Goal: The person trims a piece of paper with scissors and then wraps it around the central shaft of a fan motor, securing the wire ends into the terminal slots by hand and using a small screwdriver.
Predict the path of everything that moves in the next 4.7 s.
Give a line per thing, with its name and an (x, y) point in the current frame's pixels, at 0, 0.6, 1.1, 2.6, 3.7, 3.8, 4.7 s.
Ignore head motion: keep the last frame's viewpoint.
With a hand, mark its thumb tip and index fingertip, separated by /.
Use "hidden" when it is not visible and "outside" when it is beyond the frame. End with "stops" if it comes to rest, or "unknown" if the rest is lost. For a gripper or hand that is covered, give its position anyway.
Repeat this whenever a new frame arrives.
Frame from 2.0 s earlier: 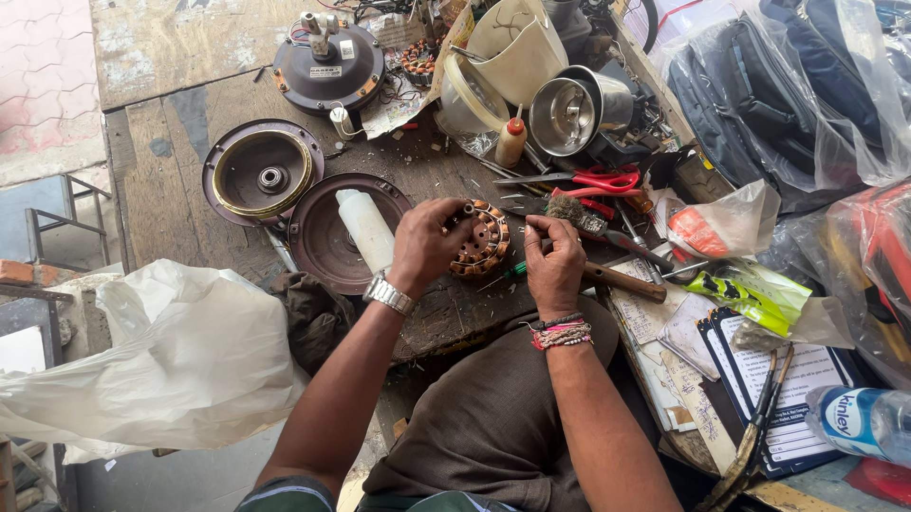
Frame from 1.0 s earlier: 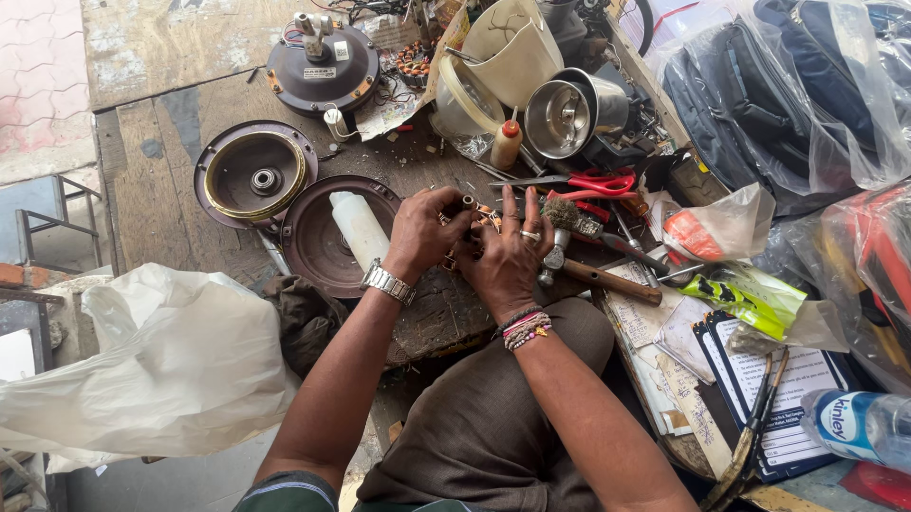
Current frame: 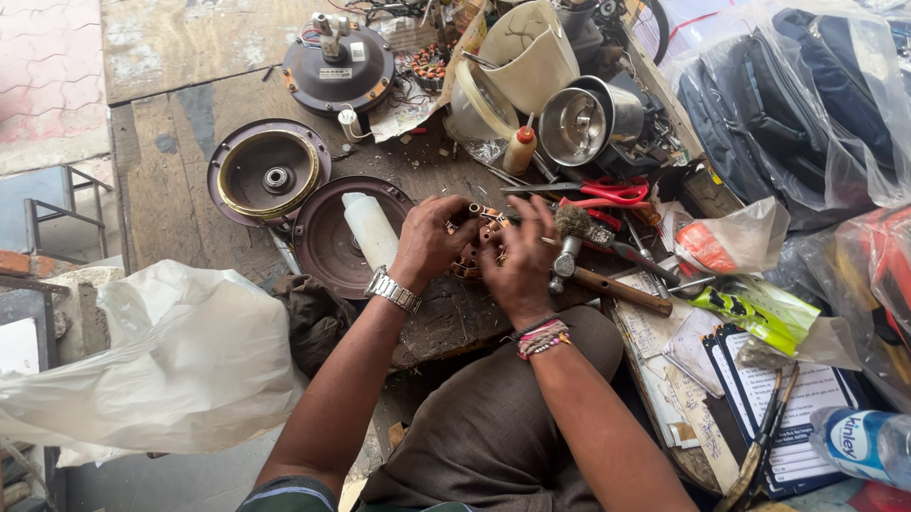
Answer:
copper-wound fan motor stator: (480, 242) (477, 245) (470, 245) (518, 238) (511, 242) (524, 223) (500, 233)
left hand: (480, 221)/(471, 210) (475, 222)/(468, 207) (441, 208)/(424, 231) (491, 213)/(492, 196) (484, 214)/(487, 202) (474, 195)/(478, 181) (517, 208)/(493, 202)
right hand: (487, 238)/(499, 244) (534, 238)/(536, 211) (532, 233)/(563, 192) (548, 234)/(542, 204) (544, 231)/(541, 202) (568, 238)/(555, 212) (587, 222)/(577, 210)

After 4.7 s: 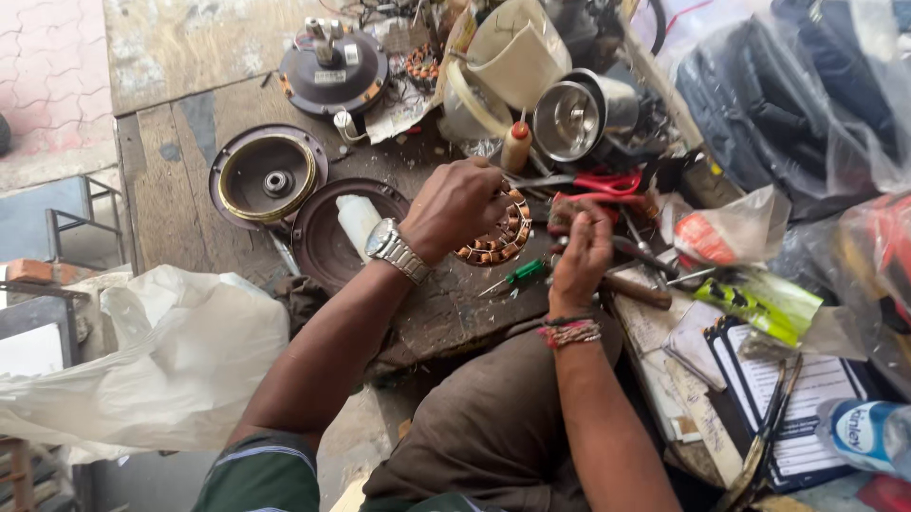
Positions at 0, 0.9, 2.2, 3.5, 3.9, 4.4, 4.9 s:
left hand: (510, 202)/(486, 197) (460, 213)/(452, 209) (476, 280)/(463, 288) (474, 282)/(474, 293) (471, 282)/(472, 295) (462, 294)/(458, 286) (456, 294)/(453, 269)
right hand: (582, 217)/(572, 206) (493, 248)/(501, 232) (502, 279)/(500, 264) (488, 276)/(487, 267) (495, 275)/(490, 263) (536, 245)/(537, 241) (534, 248)/(536, 235)

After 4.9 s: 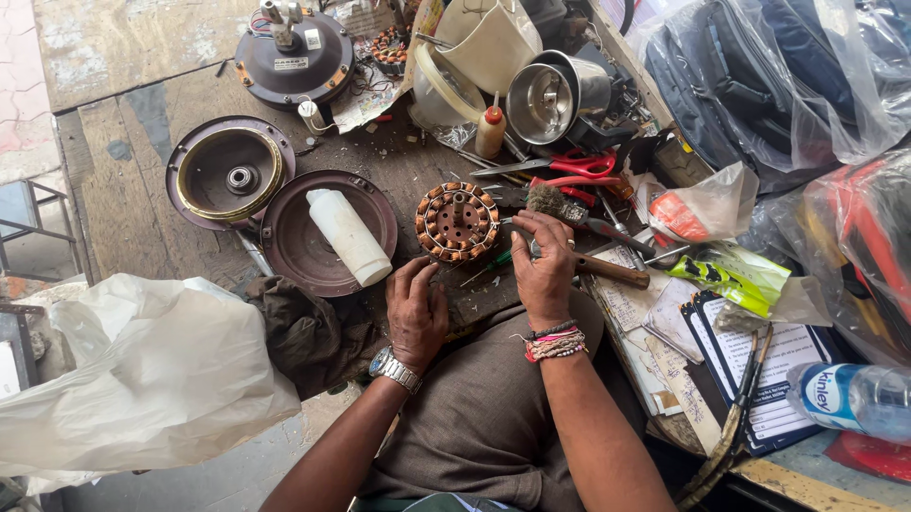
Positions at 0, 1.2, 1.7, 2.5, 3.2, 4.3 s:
worn dark-handled brush: (584, 219) (681, 139) (609, 249) stops
larger green-handled screwdriver: hidden hidden hidden hidden (585, 162) (515, 266)
left hand: (439, 287)/(434, 263) (445, 286)/(429, 259) (446, 287)/(430, 259) (444, 284)/(428, 258) (447, 289)/(434, 265) (444, 252)/(478, 254)
right hand: (514, 235)/(515, 221) (678, 176)/(697, 153) (601, 218)/(596, 208) (537, 194)/(539, 191) (590, 159)/(594, 157) (517, 274)/(518, 259)

